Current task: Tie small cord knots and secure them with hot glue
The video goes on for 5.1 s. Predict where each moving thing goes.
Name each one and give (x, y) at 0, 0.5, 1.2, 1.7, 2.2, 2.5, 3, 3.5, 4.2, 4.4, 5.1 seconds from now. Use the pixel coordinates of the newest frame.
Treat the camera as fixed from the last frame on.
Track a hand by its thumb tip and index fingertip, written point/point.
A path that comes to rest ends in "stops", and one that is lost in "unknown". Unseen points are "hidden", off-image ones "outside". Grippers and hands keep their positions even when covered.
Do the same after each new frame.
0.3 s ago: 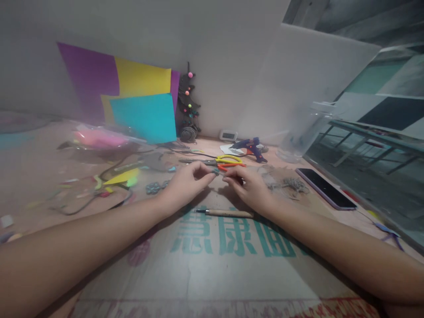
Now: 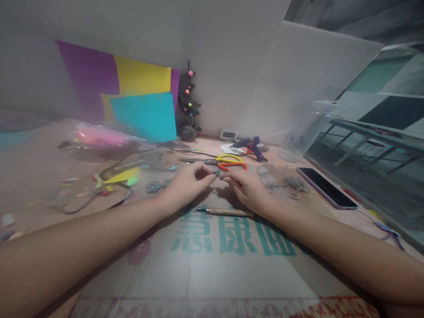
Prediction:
right hand: (225, 178)/(222, 181) (226, 177)/(226, 179) (224, 179)/(224, 172) (225, 177)/(222, 181) (222, 175)/(223, 183) (223, 174)/(222, 181) (225, 178)/(223, 176) (226, 177)/(224, 180) stops

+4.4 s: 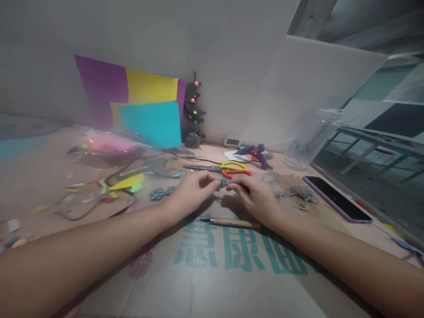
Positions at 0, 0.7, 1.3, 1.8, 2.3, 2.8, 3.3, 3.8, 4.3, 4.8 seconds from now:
left hand: (221, 182)/(220, 188) (221, 183)/(219, 190) (222, 184)/(220, 191) (227, 188)/(227, 191) (222, 185)/(222, 193) (221, 184)/(222, 193) (221, 183)/(224, 190) (222, 183)/(224, 190) (224, 183)/(227, 184) (224, 186)/(224, 190)
right hand: (231, 185)/(227, 189) (231, 183)/(229, 189) (229, 185)/(228, 191) (228, 185)/(229, 190) (228, 187)/(227, 190) (228, 189)/(228, 192) (229, 182)/(227, 186) (225, 184)/(224, 186) (226, 183)/(229, 187) (223, 188)/(227, 192)

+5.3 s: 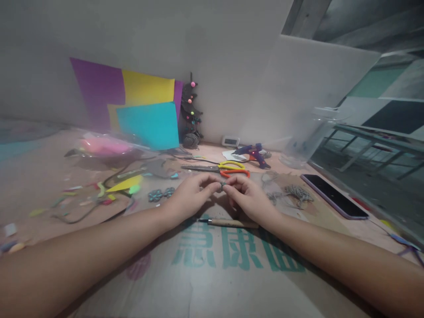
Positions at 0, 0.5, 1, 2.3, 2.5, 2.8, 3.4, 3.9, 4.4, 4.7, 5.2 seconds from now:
left hand: (221, 183)/(223, 188) (208, 169)/(205, 184) (215, 178)/(210, 183) (219, 185)/(221, 187) (216, 187)/(222, 187) (220, 186)/(220, 188) (220, 186)/(219, 188) (219, 184)/(217, 190) (221, 187)/(219, 190) (219, 185)/(217, 190) (222, 187)/(223, 183)

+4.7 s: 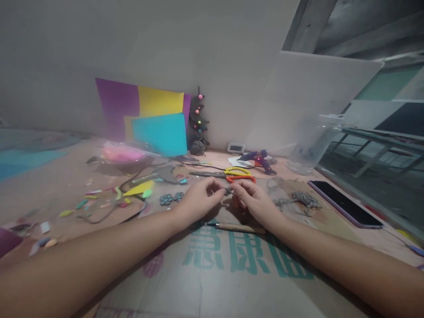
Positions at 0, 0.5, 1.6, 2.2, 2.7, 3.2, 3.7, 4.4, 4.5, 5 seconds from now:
left hand: (226, 191)/(224, 195) (228, 192)/(229, 188) (227, 191)/(224, 195) (227, 191)/(222, 196) (224, 189)/(222, 193) (224, 185)/(221, 189) (227, 190)/(222, 195) stops
right hand: (230, 186)/(230, 194) (230, 189)/(230, 191) (228, 189)/(230, 192) (229, 189)/(230, 193) (228, 192)/(231, 197) (233, 186)/(231, 185) (231, 188)/(230, 187) (250, 179)/(239, 168) (244, 179)/(233, 168) (236, 177)/(228, 168)

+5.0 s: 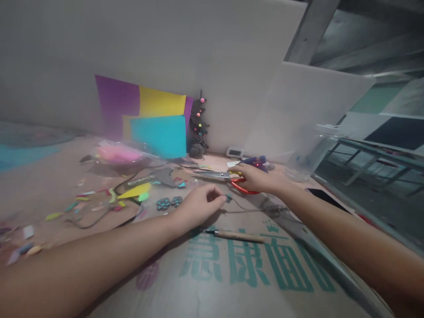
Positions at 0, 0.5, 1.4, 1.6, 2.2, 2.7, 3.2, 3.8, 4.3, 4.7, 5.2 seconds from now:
scissors with yellow and orange handles: (230, 178) (260, 196) (254, 200) (254, 200) (254, 200) (255, 201) (265, 185) (215, 179) stops
left hand: (224, 197)/(222, 202) (223, 194)/(220, 198) (224, 202)/(223, 199) (226, 203)/(225, 199) (229, 202)/(227, 201) (227, 200)/(226, 203) (230, 201)/(227, 206) (233, 203)/(228, 207) (226, 195)/(223, 200) (228, 196)/(224, 202) (229, 198)/(226, 202)
right hand: (234, 182)/(227, 172) (256, 208)/(255, 190) (253, 211)/(254, 195) (254, 212)/(254, 196) (254, 211)/(254, 197) (254, 212)/(255, 197) (258, 197)/(255, 181) (222, 184)/(210, 172) (236, 176)/(229, 185) (232, 196)/(231, 199) (231, 198)/(231, 200)

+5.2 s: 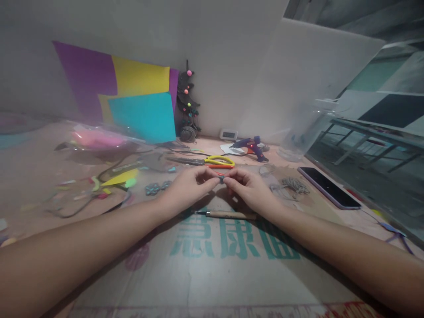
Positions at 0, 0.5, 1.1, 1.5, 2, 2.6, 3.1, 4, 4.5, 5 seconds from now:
dark blue hot glue gun: (251, 145) (251, 145) (251, 145) (251, 145) (250, 144) (264, 159) (256, 182) stops
left hand: (221, 179)/(218, 184) (216, 173)/(213, 178) stops
right hand: (223, 179)/(224, 181) (225, 179)/(226, 183) (229, 173)/(226, 175) (263, 147)/(265, 148) (248, 151)/(251, 152) (251, 167)/(251, 173) (244, 188)/(247, 188) (243, 190)/(251, 191) stops

